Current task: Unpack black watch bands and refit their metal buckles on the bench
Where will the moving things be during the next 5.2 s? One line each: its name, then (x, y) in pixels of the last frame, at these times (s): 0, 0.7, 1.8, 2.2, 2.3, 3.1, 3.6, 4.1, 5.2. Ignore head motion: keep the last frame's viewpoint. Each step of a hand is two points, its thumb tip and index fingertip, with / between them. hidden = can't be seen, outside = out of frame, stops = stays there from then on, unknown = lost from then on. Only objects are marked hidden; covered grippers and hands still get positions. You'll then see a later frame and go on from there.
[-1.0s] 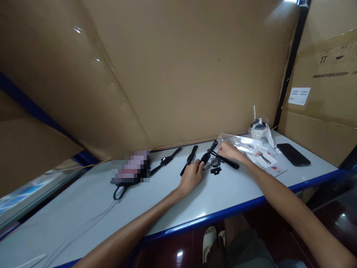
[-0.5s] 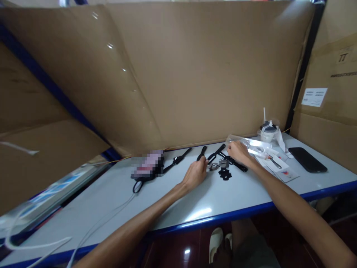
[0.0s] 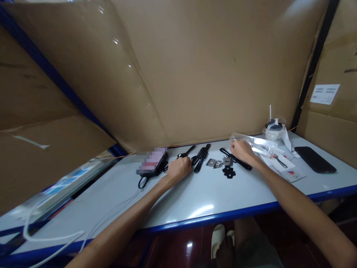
black watch band: (182, 156) (182, 158) (198, 150) (196, 152) (198, 152) (216, 153) (213, 157) stops
left hand: (190, 161)/(188, 166) (181, 162)/(179, 155) (199, 154)/(197, 160) (199, 156)/(196, 161) (200, 156)/(198, 161) (215, 159)/(215, 164) (216, 156)/(214, 165) stops
right hand: (232, 148)/(233, 151) (234, 151)/(236, 154) (210, 166)/(210, 157) (214, 164)/(216, 158) (212, 169)/(213, 161) (217, 156)/(217, 159) (219, 155)/(213, 158) (219, 156)/(213, 158) (220, 155)/(213, 155)

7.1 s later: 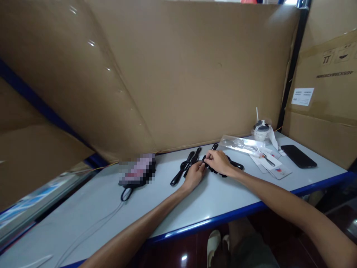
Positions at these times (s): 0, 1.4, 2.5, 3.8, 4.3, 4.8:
black watch band: (193, 161) (193, 161) (193, 161) (207, 156) (201, 155) (208, 158)
black watch band: (184, 166) (184, 166) (184, 166) (197, 163) (182, 166) (180, 170)
black watch band: (206, 159) (205, 161) (177, 162) (189, 163) (182, 161) (182, 162)
black watch band: (233, 163) (233, 163) (233, 163) (230, 159) (226, 168) (222, 155)
small black plastic clasp piece: hidden (223, 172) hidden hidden (212, 171) hidden
left hand: (209, 161)/(204, 168) (208, 162)/(204, 166) (176, 165)/(174, 168) (211, 169)/(211, 159) (203, 161)/(201, 154) (196, 157)/(201, 162)
right hand: (207, 159)/(205, 158) (212, 154)/(211, 156) (205, 163)/(213, 153) (212, 163)/(214, 156) (217, 172)/(211, 165) (200, 158)/(205, 154)

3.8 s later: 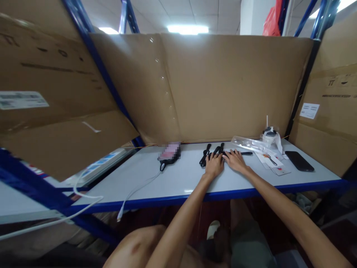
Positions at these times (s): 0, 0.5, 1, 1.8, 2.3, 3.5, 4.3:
black watch band: (220, 150) (216, 150) (221, 152) (219, 161) (211, 162) (208, 160) (216, 150)
black watch band: (214, 153) (202, 154) stops
black watch band: (240, 153) (238, 161) (235, 151) (228, 153) (222, 150) (217, 150) hidden
small black plastic clasp piece: hidden (222, 163) hidden hidden hidden hidden (235, 155)
left hand: (222, 161)/(223, 154) (217, 155)/(215, 149) (212, 150)/(214, 155) (213, 151)/(213, 153) (211, 150)/(210, 151) (212, 149)/(214, 153) (225, 160)/(223, 155)
right hand: (223, 157)/(225, 152) (227, 164)/(222, 158) (214, 151)/(218, 149) (222, 166)/(221, 156) (209, 160)/(214, 151) (216, 161)/(216, 153) (233, 163)/(232, 163)

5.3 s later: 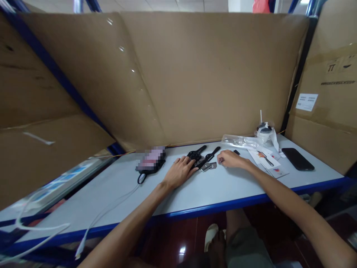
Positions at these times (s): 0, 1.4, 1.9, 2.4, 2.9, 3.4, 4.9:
black watch band: (209, 157) (209, 154) (202, 141) (210, 165) (204, 169) (199, 160) (200, 152)
black watch band: (195, 155) (188, 159) stops
black watch band: (191, 155) (178, 159) stops
left hand: (198, 167)/(196, 162) (211, 158)/(208, 156) (204, 137)/(205, 142) (214, 166)/(211, 168) (209, 167)/(207, 171) (202, 163)/(204, 161) (206, 157)/(204, 156)
right hand: (224, 161)/(219, 165) (233, 141)/(234, 146) (232, 144)/(233, 147) unknown

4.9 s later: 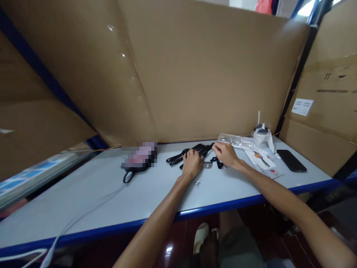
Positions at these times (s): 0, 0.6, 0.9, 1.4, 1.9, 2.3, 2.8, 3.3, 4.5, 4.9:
black watch band: (195, 153) (190, 145) (192, 148) (196, 153) (200, 151) (200, 151) (195, 152) (198, 150) stops
small square metal plate: (207, 165) (207, 165) (207, 165) (207, 165) (207, 165) (207, 165) (206, 166) (211, 162) (210, 150) (213, 146)
left hand: (201, 158)/(200, 156) (186, 146)/(187, 153) (201, 149)/(193, 153) (199, 150)/(198, 156) (203, 150)/(201, 155) (202, 150)/(202, 156) (195, 151)/(198, 154) (198, 151)/(200, 155) stops
right hand: (214, 149)/(213, 153) (206, 175)/(203, 177) (209, 173)/(206, 174) (222, 153)/(220, 154) (219, 159)/(220, 158) (223, 153)/(221, 155) (205, 170)/(206, 161) (209, 167)/(212, 163) (211, 149)/(210, 148) (214, 144)/(216, 144)

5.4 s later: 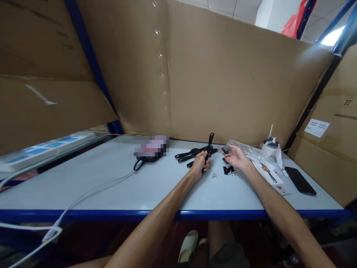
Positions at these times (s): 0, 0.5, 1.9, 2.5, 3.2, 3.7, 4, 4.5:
black watch band: (209, 150) (210, 151) (216, 152) (214, 154) (210, 152) (209, 156) (208, 157) (212, 158)
small square metal plate: (226, 149) (219, 157) (217, 151) (214, 153) (210, 151) (209, 155) (209, 156) (212, 158)
small black plastic clasp piece: (228, 169) (228, 169) (228, 169) (228, 169) (228, 169) (225, 167) (226, 165) (215, 157)
left hand: (209, 150)/(209, 156) (210, 149)/(210, 157) (216, 152)/(213, 159) (218, 153)/(213, 159) (212, 152)/(207, 159) (212, 156)/(205, 163) (212, 157)/(206, 163) (215, 158)/(210, 164)
right hand: (228, 146)/(224, 147) (218, 154)/(221, 156) (216, 151)/(218, 155) (217, 153)/(219, 156) (232, 167)/(234, 165) (223, 176)/(224, 168) (222, 164)/(224, 162) (213, 156)/(217, 152)

